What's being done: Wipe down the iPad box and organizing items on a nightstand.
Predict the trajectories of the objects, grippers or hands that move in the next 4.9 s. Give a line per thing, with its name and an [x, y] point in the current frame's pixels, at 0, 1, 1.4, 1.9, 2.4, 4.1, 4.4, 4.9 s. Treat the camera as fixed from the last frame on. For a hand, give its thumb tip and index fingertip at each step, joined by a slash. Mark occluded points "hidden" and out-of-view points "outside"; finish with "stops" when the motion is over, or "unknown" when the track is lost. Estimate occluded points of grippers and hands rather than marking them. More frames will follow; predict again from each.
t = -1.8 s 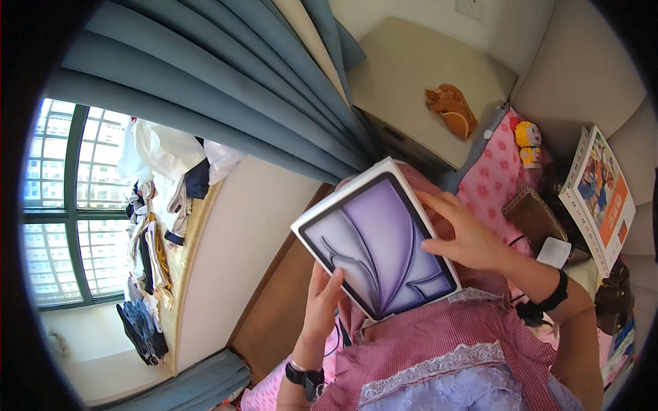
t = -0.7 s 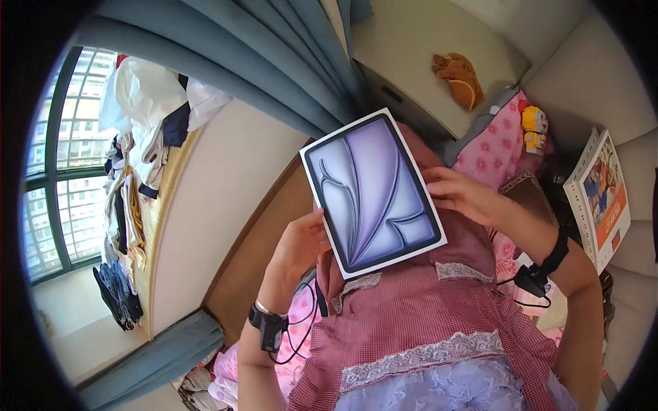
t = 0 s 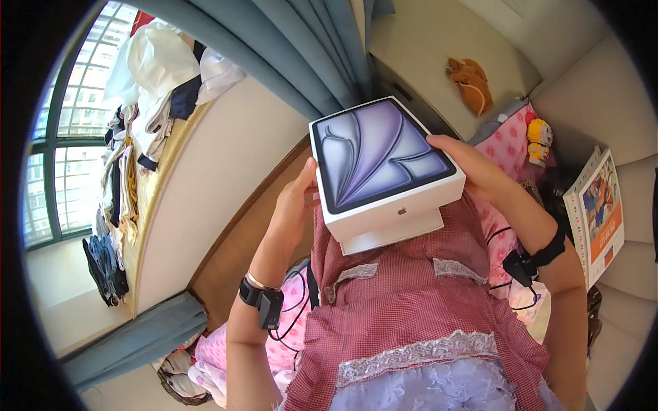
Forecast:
iPad box lid with purple artwork: [385, 164] [393, 81] [394, 91] [375, 152] [378, 177] [361, 168] [360, 171] [363, 175]
white iPad box base: [392, 232] [378, 177] [379, 179] [384, 216] hidden hidden hidden hidden
left hand: [307, 162]/[328, 169] [356, 189]/[335, 162] [355, 191]/[333, 164] [341, 182]/[340, 159] [317, 176]/[337, 172] [322, 131]/[339, 135] [322, 135]/[338, 142] [327, 138]/[342, 143]
right hand: [429, 135]/[414, 148] [450, 67]/[436, 83] [444, 73]/[433, 88] [422, 124]/[418, 134] [426, 178]/[429, 160] [398, 153]/[393, 149] [395, 154]/[395, 156] [399, 161]/[398, 161]

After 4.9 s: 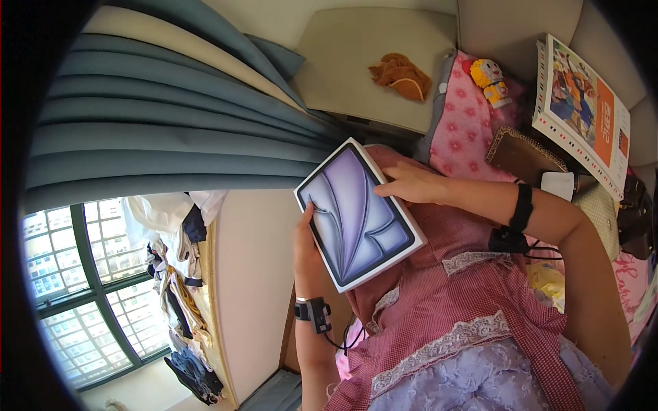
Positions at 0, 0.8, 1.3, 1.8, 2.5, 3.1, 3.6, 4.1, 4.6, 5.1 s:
brown cleaning cloth: [401, 77] [401, 77] [386, 72] [358, 135] [422, 69] [353, 122] [356, 134] [417, 63] [423, 62] [439, 39]
left hand: [312, 202]/[328, 198] [318, 203]/[323, 210] [334, 195]/[330, 188] [332, 193]/[325, 188] [330, 192]/[320, 187] [328, 197]/[319, 191] [329, 192]/[320, 185] [326, 195]/[318, 189] [325, 197]/[318, 192] [323, 201]/[317, 196]
right hand: [373, 190]/[380, 186] [382, 198]/[391, 180] [387, 90]/[379, 66] [377, 138]/[366, 130] [445, 81]/[430, 67] [373, 124]/[368, 107] [373, 142]/[367, 130] [412, 78]/[424, 55] [416, 73]/[424, 52] [434, 40]/[449, 33]

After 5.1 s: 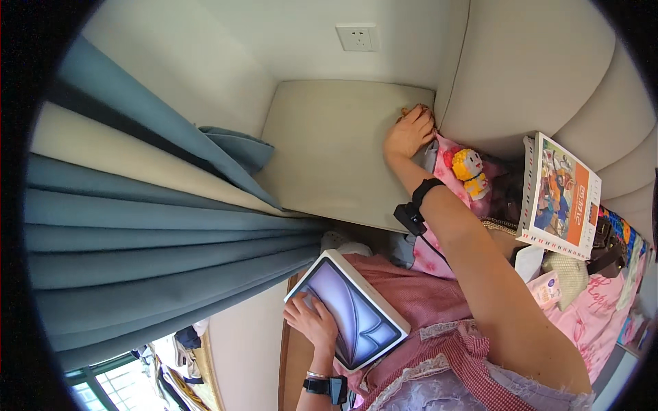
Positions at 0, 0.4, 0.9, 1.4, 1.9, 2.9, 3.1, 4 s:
iPad box lid with purple artwork: [347, 310] [344, 309] [345, 303] [347, 298] [344, 299] [345, 310] [347, 313] [369, 332]
brown cleaning cloth: [411, 113] [416, 93] [357, 85] [292, 91] [257, 139] [347, 216] [359, 222] [280, 366]
left hand: [313, 301]/[305, 296] [313, 304]/[305, 298] [318, 298]/[309, 292] [325, 296]/[314, 288] [324, 295]/[312, 288] [317, 296]/[307, 291] [318, 295]/[307, 291] [324, 282]/[311, 278]
right hand: [407, 115]/[423, 106] [410, 94]/[427, 85] [355, 92]/[361, 79] [294, 98]/[289, 82] [266, 147]/[260, 139] [364, 230]/[349, 229] [376, 235]/[362, 235] [261, 360]/[256, 349]

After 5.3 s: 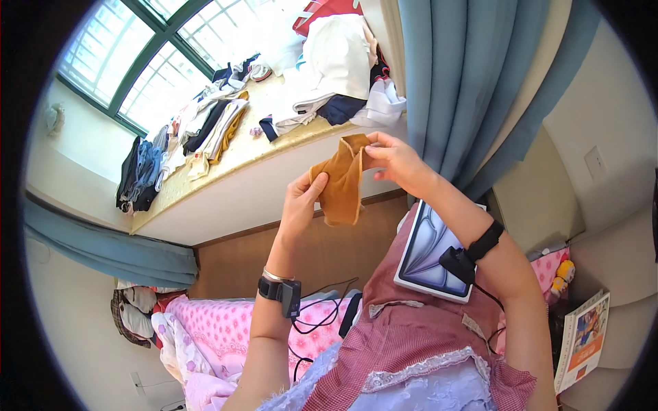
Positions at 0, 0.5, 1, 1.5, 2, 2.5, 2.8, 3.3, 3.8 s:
brown cleaning cloth: [341, 179] [368, 178] [390, 170] [377, 174] [360, 166] [373, 167] [363, 149] [500, 200] [526, 241]
blue and cream curtain: [478, 87] [478, 87] [478, 87] [478, 87] [478, 87] [478, 87] [478, 87] [478, 87] [438, 50]
left hand: [324, 174]/[334, 168] [350, 177]/[355, 170] [389, 209]/[357, 134] [356, 163]/[361, 162] [344, 148]/[350, 131] [338, 148]/[347, 133] [343, 137]/[344, 127] [444, 192]/[442, 189] [520, 183]/[529, 168]
right hand: [366, 147]/[356, 145] [366, 151]/[362, 152] [378, 134]/[360, 127] [380, 142]/[365, 132] [387, 154]/[385, 140] [395, 164]/[390, 149] [379, 173]/[390, 147] [499, 194]/[504, 194] [522, 238]/[531, 236]

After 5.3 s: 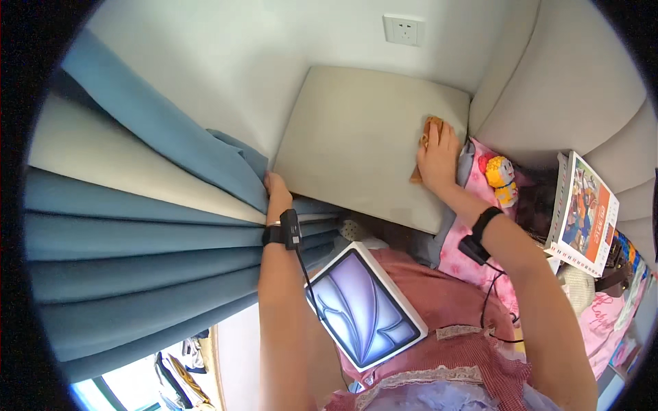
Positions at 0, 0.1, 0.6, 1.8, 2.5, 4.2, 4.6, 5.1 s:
brown cleaning cloth: [429, 142] [418, 128] [330, 170] [452, 118] [453, 125] [301, 101] [278, 147] [333, 183]
blue and cream curtain: [154, 221] [157, 218] [163, 227] [178, 205] [172, 210] [169, 230] [162, 221] [141, 245]
left hand: [267, 171]/[273, 180] [283, 176]/[272, 182] [278, 177]/[269, 184] [288, 170]/[275, 172] [275, 171]/[274, 176] [275, 178]/[269, 179] [264, 175]/[267, 171] [278, 210]/[289, 209]
right hand: [422, 147]/[432, 122] [411, 134]/[424, 112] [336, 185]/[323, 166] [447, 123]/[457, 102] [447, 132]/[460, 110] [304, 107]/[304, 100] [282, 169]/[274, 156] [300, 211]/[292, 204]

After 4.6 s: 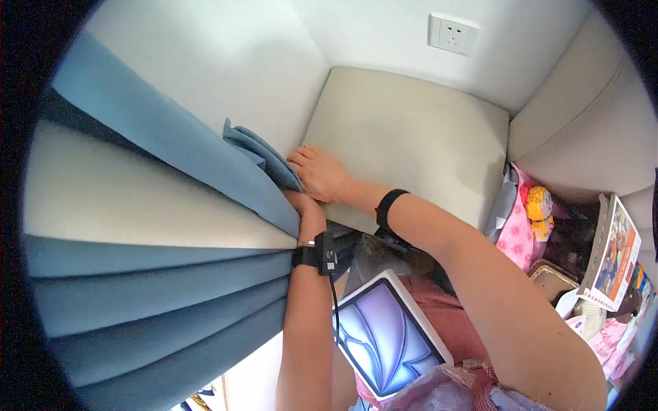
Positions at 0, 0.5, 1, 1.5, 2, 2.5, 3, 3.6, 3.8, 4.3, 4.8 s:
brown cleaning cloth: [295, 157] [359, 204] [427, 256] [361, 199] [405, 102] [370, 230] [464, 107] [454, 222] [456, 215] [387, 209] [446, 123]
blue and cream curtain: [159, 252] [136, 284] [184, 269] stops
left hand: [276, 186]/[279, 181] [291, 225]/[303, 223] [349, 198]/[327, 200] [332, 185]/[322, 209] [333, 191]/[322, 214] [332, 185]/[323, 206] [338, 188]/[326, 206] [338, 181]/[326, 199] [334, 182]/[327, 199] [338, 180]/[329, 196] [332, 189]/[318, 206]
right hand: [298, 183]/[290, 168] [319, 232]/[309, 222] [436, 274]/[432, 271] [368, 209]/[358, 195] [410, 111]/[410, 93] [385, 243]/[373, 228] [461, 112]/[464, 99] [463, 197]/[470, 189] [453, 238]/[456, 227] [386, 213]/[381, 197] [455, 114]/[463, 108]

